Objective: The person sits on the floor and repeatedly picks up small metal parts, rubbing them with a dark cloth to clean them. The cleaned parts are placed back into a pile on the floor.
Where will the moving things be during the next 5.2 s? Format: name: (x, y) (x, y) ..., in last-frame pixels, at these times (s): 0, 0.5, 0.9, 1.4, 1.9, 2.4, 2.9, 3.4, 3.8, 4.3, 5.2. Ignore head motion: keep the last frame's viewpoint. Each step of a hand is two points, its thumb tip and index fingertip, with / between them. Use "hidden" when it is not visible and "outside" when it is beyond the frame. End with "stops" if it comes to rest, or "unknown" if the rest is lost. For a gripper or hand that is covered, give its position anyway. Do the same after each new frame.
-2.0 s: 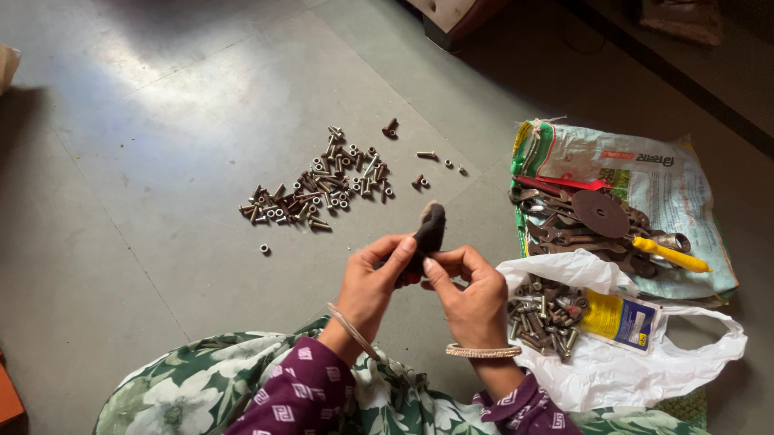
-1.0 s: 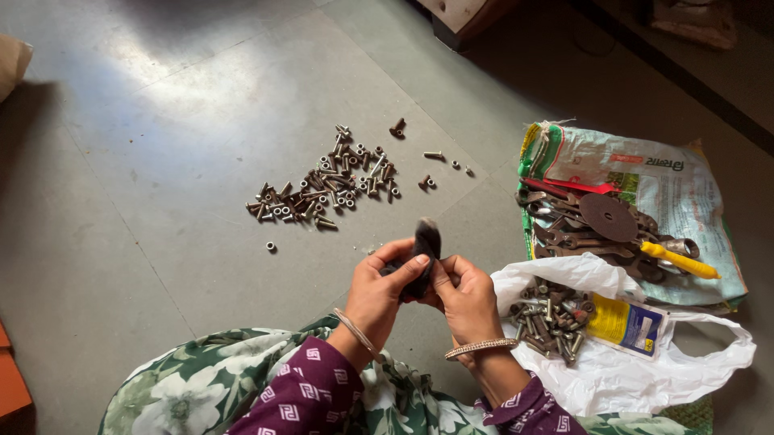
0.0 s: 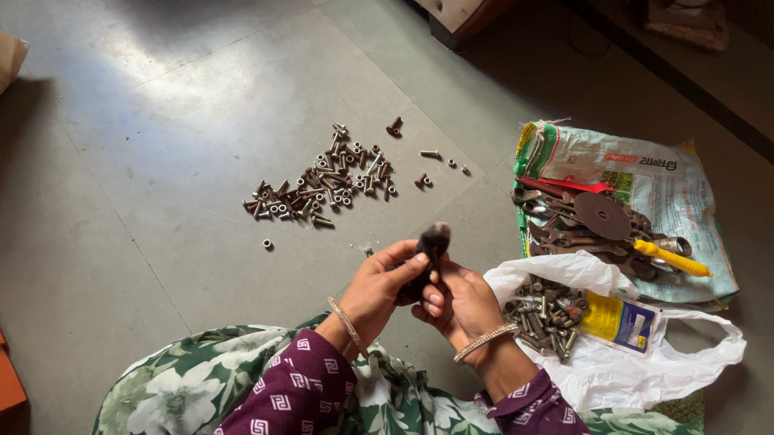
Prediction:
dark cloth: (424, 259) (415, 256) (407, 262) (406, 246) (411, 276) (452, 275) (372, 269) (340, 245) (379, 247) (418, 279) (427, 246)
thin brownish bolt: hidden hidden (415, 258) (444, 242) (429, 258) (478, 273) hidden hidden hidden hidden hidden
small steel bolt: (369, 253) (369, 253) (369, 253) (369, 253) (369, 253) (369, 253) (366, 250) (364, 248) (384, 226) (434, 280) (439, 244)
left hand: (421, 256)/(433, 256) (413, 244)/(416, 253) (402, 243)/(412, 261) (400, 235)/(412, 228) (415, 252)/(420, 266) (445, 279)/(438, 268) (360, 248)/(368, 252) (321, 227)/(333, 235) (374, 228)/(379, 230) (431, 266)/(427, 268) (419, 245)/(423, 228)
right hand: (444, 259)/(439, 281) (429, 261)/(432, 250) (419, 266)/(419, 249) (460, 243)/(456, 240) (435, 265)/(435, 254) (489, 267)/(491, 270) (476, 259)/(480, 254) (363, 258)/(378, 249) (393, 235)/(398, 226) (438, 284)/(443, 268) (450, 247)/(445, 247)

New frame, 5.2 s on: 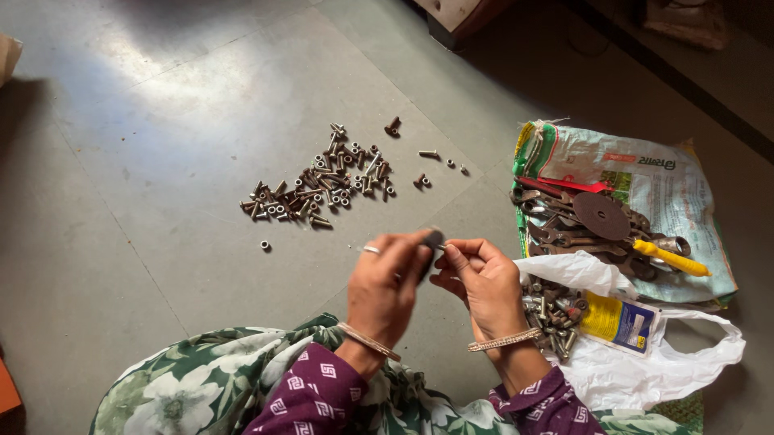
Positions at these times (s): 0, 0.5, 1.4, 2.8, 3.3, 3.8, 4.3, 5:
dark cloth: (428, 248) (418, 258) (438, 252) (413, 285) (443, 262) (413, 263) (335, 248) (369, 248)
small steel bolt: (441, 247) (433, 269) hidden (439, 257) (454, 252) hidden hidden hidden
small steel nut: (373, 254) (373, 254) (373, 254) (373, 254) (373, 254) (373, 254) (373, 254) (399, 240)
left hand: (421, 247)/(424, 229) (423, 261)/(411, 267) (438, 266)/(432, 255) (421, 255)/(425, 266) (439, 268)/(436, 256) (425, 263)/(425, 262) (305, 220)/(327, 224) (366, 217)/(367, 214)
right hand: (451, 248)/(446, 248) (433, 260)/(432, 260) (451, 254)/(449, 261) (443, 260)/(443, 251) (458, 252)/(447, 253) (507, 288)/(510, 277) (420, 262)/(422, 249) (404, 243)/(402, 235)

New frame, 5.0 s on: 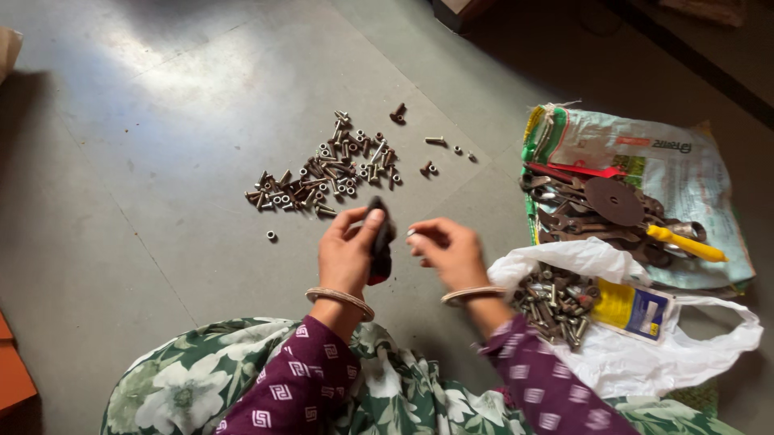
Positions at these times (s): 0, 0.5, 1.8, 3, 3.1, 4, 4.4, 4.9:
dark cloth: (380, 242) (447, 268) (432, 260) (454, 287) (470, 274) (385, 263) (310, 243) (321, 247)
small steel nut: (411, 233) (460, 259) (451, 248) (476, 262) (484, 263) hidden hidden hidden
steel bolt with round head: (325, 210) (325, 210) (325, 210) (325, 210) (325, 210) (325, 210) (330, 222) (338, 231)
left hand: (377, 211)/(377, 208) (450, 263)/(454, 253) (437, 253)/(440, 243) (472, 283)/(475, 266) (474, 284)/(479, 267) (371, 228)/(372, 228) (275, 224)/(278, 224) (293, 228)/(293, 226)
right hand: (415, 237)/(413, 229) (468, 260)/(460, 253) (457, 247)/(454, 236) (486, 256)/(480, 255) (489, 264)/(481, 263) (439, 257)/(442, 251) (330, 232)/(334, 216) (344, 235)/(348, 229)

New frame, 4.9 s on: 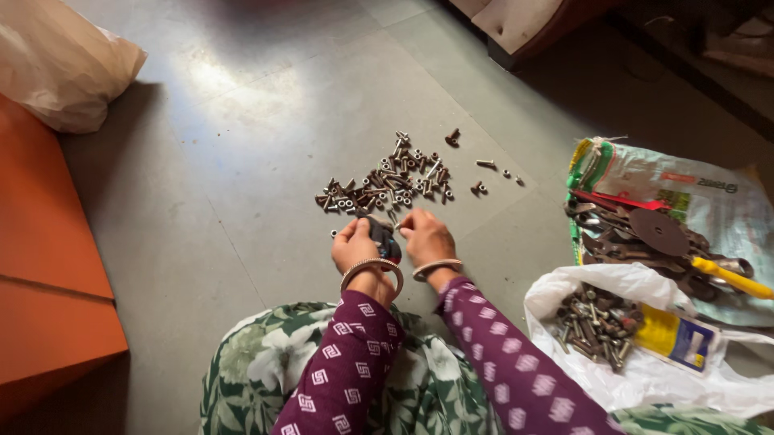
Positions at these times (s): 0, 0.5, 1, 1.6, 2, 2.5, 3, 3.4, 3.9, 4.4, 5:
dark cloth: (382, 238) (459, 277) (475, 299) (503, 276) (458, 304) (490, 277) (465, 309) (492, 271) (477, 282) (493, 270) (466, 292)
steel bolt with round head: (398, 226) (478, 269) (498, 297) (489, 281) (484, 272) (490, 281) (497, 290) hidden hidden hidden hidden
left hand: (360, 218)/(360, 218) (468, 249)/(466, 251) (481, 265)/(488, 251) (495, 286)/(498, 268) (472, 270)/(477, 268) (489, 284)/(484, 279) (481, 276)/(491, 295) (494, 278)/(488, 271) (488, 277)/(482, 276) (491, 277)/(485, 270) (488, 279)/(481, 287)
right hand: (403, 230)/(406, 226) (483, 272)/(483, 270) (505, 293)/(507, 275) (502, 281)/(499, 279) (487, 276)/(487, 280) (494, 273)/(497, 280) (498, 278)/(496, 277) (499, 268)/(498, 279) (493, 270)/(494, 271) (500, 265)/(495, 278) (494, 272)/(494, 278)

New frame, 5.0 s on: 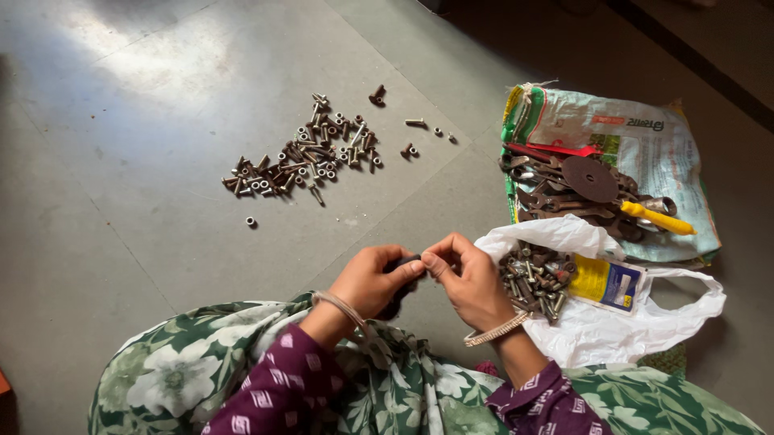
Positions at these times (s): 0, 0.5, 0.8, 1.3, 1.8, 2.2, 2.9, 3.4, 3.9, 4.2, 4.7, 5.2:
dark cloth: (398, 283) (412, 257) (394, 285) (419, 255) (407, 263) (399, 268) (371, 263) (332, 254) (324, 239) (371, 241) (402, 268) (402, 263)
steel bolt with round head: hidden hidden (426, 257) (436, 253) (424, 250) (415, 257) (515, 253) hidden hidden hidden hidden hidden
slim dark bolt: (317, 196) (317, 196) (317, 196) (317, 196) (317, 196) (317, 196) (317, 196) (317, 196) (320, 196) (374, 218) (416, 239) (416, 232)
left hand: (419, 266)/(414, 275) (424, 260)/(413, 253) (416, 249)/(417, 272) (425, 265)/(422, 252) (418, 255)/(414, 249) (410, 248)/(407, 248) (365, 222)/(373, 235) (304, 222)/(311, 224) (305, 216)/(307, 217) (361, 211)/(374, 209) (406, 238)/(419, 239) (409, 240)/(420, 234)
right hand: (425, 257)/(427, 262) (428, 252)/(427, 253) (431, 259)/(430, 250) (448, 238)/(444, 253) (437, 247)/(430, 246) (422, 260)/(424, 255) (508, 256)/(521, 247) (365, 221)/(373, 217) (325, 199)/(332, 196) (381, 223)/(389, 218) (423, 249)/(431, 253) (424, 244)/(421, 248)

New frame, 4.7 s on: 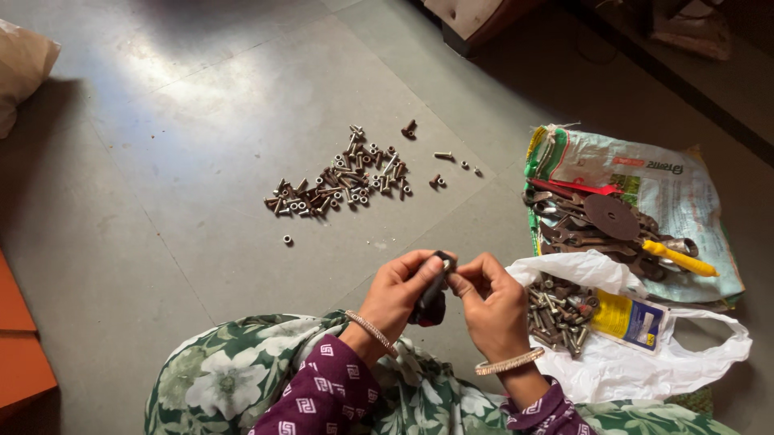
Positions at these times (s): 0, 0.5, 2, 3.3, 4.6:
dark cloth: (432, 292) (431, 287) (429, 265) (428, 280) (405, 254)
left hand: (438, 263)/(449, 265) (440, 266)/(449, 260) (433, 258)/(427, 254) (443, 274)/(435, 267) (424, 232)/(416, 234)
right hand: (452, 275)/(460, 279) (450, 270)/(447, 273) (446, 253)/(440, 246) (445, 254)/(452, 257) (593, 307)/(587, 297)

